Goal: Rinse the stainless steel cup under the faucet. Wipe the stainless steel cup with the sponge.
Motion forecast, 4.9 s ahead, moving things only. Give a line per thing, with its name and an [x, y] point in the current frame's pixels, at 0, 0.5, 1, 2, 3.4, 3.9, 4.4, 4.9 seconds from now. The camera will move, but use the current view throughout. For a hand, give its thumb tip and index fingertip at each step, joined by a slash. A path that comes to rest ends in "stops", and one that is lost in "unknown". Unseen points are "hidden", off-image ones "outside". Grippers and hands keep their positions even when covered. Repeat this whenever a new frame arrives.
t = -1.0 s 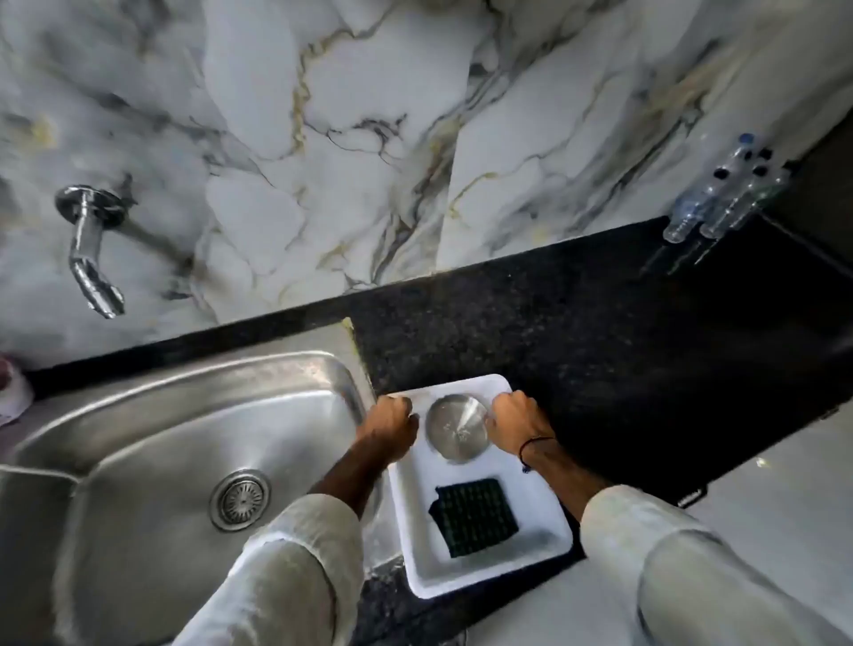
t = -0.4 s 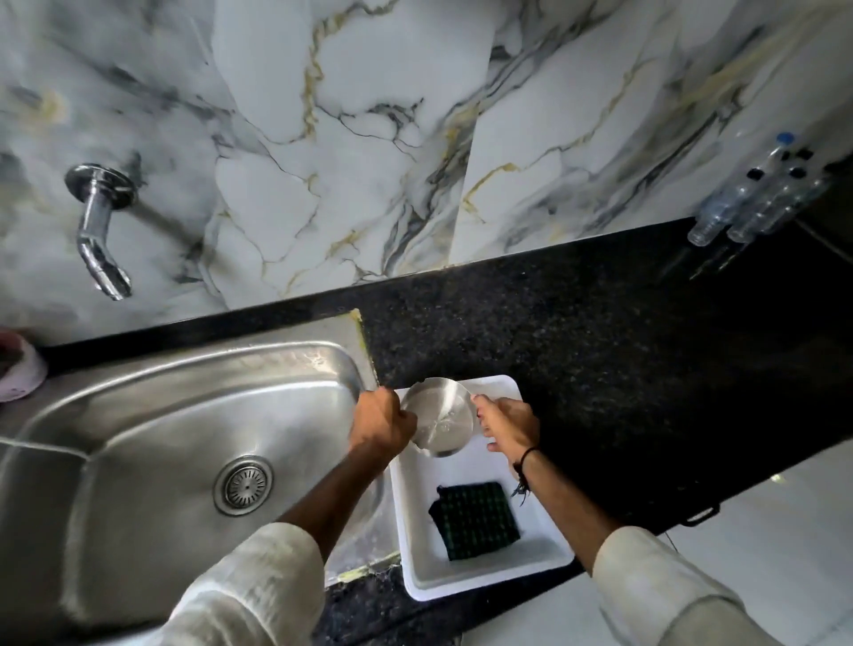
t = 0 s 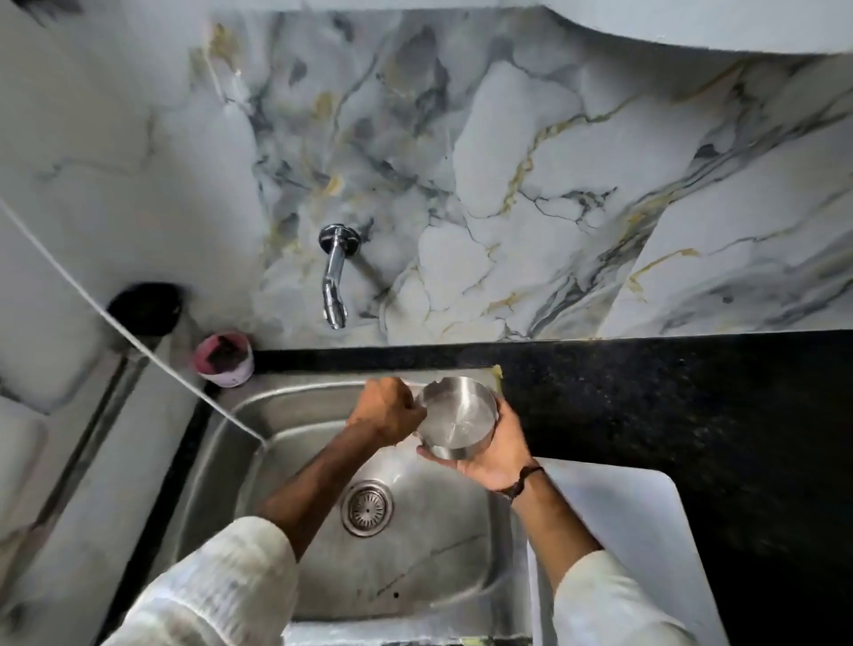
stainless steel cup: [456, 417] [358, 368] [342, 371] [352, 384] [436, 407] [546, 467] [598, 517] [596, 520]
left hand: [415, 408]/[408, 427] [345, 299]/[326, 313] [338, 313]/[332, 311] [337, 317]/[334, 315] [430, 411]/[430, 393] [524, 425]/[512, 439] [580, 505]/[562, 511] [571, 513]/[564, 517]
right hand: [472, 388]/[432, 398] [374, 340]/[338, 359] [361, 338]/[332, 357] [348, 348]/[345, 368] [438, 370]/[456, 389] [570, 460]/[569, 460] [638, 537]/[643, 535] [633, 551]/[626, 546]

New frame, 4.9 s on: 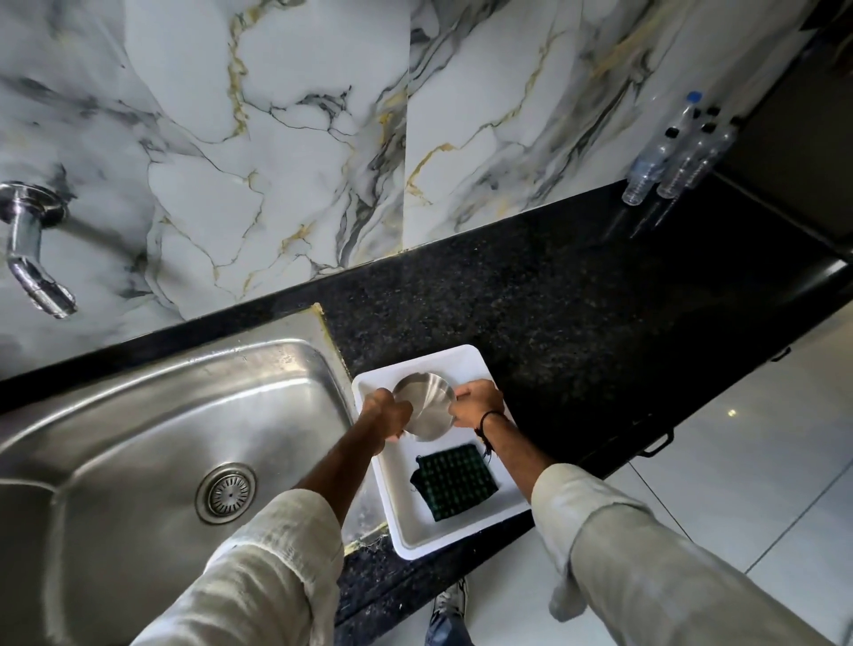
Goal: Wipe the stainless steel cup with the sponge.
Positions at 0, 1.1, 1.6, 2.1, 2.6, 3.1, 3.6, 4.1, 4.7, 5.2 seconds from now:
stainless steel cup: [425, 405] [342, 402] [320, 381] [307, 359] [305, 353] [315, 361] [303, 339] [361, 330] [340, 349] [394, 381]
dark green checked sponge cloth: [454, 481] [438, 447] [308, 395] [307, 367] [318, 335] [356, 314] [360, 335] [371, 373] [359, 361] [442, 376]
left hand: [404, 407]/[399, 414] [319, 396]/[340, 379] [276, 368]/[338, 375] [261, 352]/[320, 347] [273, 332]/[313, 326] [293, 333]/[320, 336] [273, 322]/[311, 328] [336, 328]/[335, 350] [326, 350]/[342, 354] [367, 383]/[366, 374]
right hand: [458, 416]/[453, 415] [437, 458]/[439, 455] [302, 423]/[319, 448] [304, 389]/[312, 403] [266, 361]/[324, 360] [323, 324]/[335, 319] [322, 349]/[338, 332] [412, 330]/[355, 364] [326, 381]/[343, 351] [410, 367]/[411, 370]

